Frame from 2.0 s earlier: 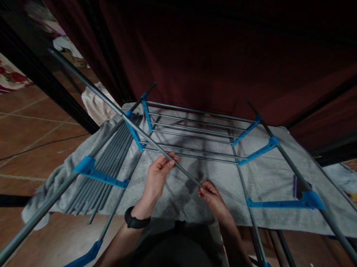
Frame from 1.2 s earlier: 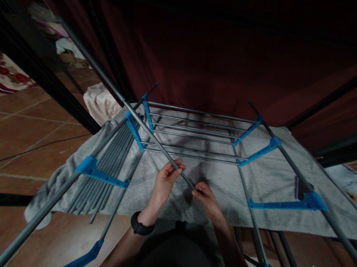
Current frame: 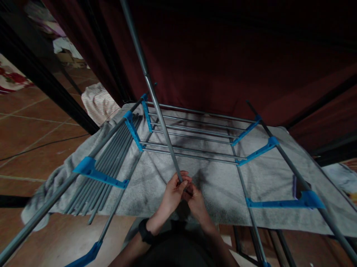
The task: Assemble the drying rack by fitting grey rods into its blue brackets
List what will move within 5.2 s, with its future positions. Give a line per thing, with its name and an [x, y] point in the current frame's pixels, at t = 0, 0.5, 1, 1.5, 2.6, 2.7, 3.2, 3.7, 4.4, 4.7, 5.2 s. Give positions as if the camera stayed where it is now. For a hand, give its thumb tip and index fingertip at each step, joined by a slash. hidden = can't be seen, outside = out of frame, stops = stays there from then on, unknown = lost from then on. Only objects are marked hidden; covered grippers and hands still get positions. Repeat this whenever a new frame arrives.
grey metal rod: [157, 106] [182, 98] [222, 123] [202, 162] [192, 174] [192, 173] [188, 173] [187, 172] [185, 172] [188, 174] [189, 174]
left hand: [188, 181]/[188, 176] [184, 180]/[186, 179] [172, 178]/[175, 176] [156, 180]/[159, 175] [147, 174]/[147, 173] [146, 173]/[146, 171] [145, 171]/[142, 167] [146, 169]/[145, 164] [142, 164]/[133, 161] [145, 165]/[141, 166] [157, 167]/[154, 171]
right hand: [180, 192]/[181, 186] [188, 186]/[188, 181] [209, 173]/[209, 166] [220, 167]/[221, 160] [234, 175]/[235, 176] [235, 176]/[236, 177] [232, 180]/[233, 181] stops

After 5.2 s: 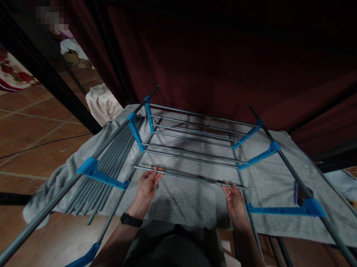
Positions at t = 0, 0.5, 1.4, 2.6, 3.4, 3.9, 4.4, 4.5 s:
grey metal rod: [189, 177] [184, 173] [183, 172] [192, 176] [199, 177] stops
left hand: [158, 168]/[155, 172] [153, 166]/[151, 169] [155, 169]/[155, 167] [177, 174]/[174, 174] [188, 178]/[189, 182] [186, 188]/[191, 184] [186, 187]/[189, 177] [185, 186]/[187, 175]
right hand: [233, 186]/[233, 187] [236, 184]/[234, 183] [235, 181]/[235, 181] [219, 181]/[220, 179] [213, 182]/[215, 181] [214, 182]/[216, 184] stops

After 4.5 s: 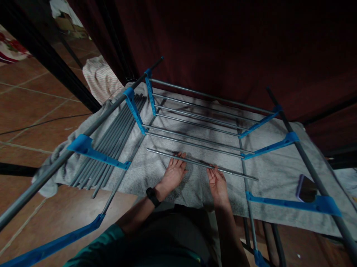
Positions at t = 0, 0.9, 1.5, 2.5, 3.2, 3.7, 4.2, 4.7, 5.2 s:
grey metal rod: [200, 163] [189, 158] [187, 158] [187, 159] stops
left hand: [185, 171]/[188, 161] [166, 153]/[164, 153] [165, 153]/[163, 156] [165, 154]/[166, 154] [164, 153]/[166, 154] [152, 152]/[154, 152] [155, 153]/[155, 153] stops
right hand: [214, 169]/[217, 171] [220, 168]/[219, 167] [229, 169]/[229, 169] [226, 170]/[227, 170] [227, 170]/[227, 168] [228, 169]/[228, 169] [234, 169]/[234, 169] stops

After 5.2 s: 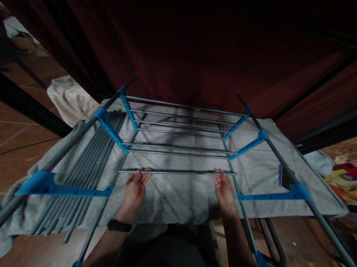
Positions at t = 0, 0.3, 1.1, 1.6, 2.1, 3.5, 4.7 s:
grey metal rod: [178, 172] [178, 173] [178, 173] [179, 173] [179, 173] [183, 173] [185, 173]
left hand: [140, 172]/[141, 173] [141, 173]/[142, 172] [146, 172]/[141, 175] [147, 172]/[143, 175] [148, 172]/[143, 178] [154, 181]/[159, 175] [151, 179]/[157, 173]

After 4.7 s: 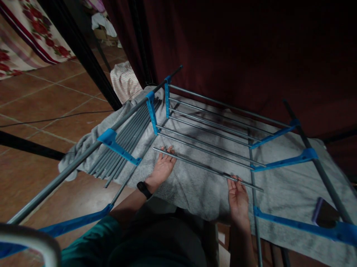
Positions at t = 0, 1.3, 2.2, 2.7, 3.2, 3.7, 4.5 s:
grey metal rod: [203, 168] [203, 166] [196, 164] stops
left hand: [172, 162]/[177, 159] [170, 157]/[169, 151] [152, 150]/[157, 150] [159, 152]/[162, 151] [163, 154]/[164, 154] [168, 156]/[169, 155] [175, 156]/[172, 157]

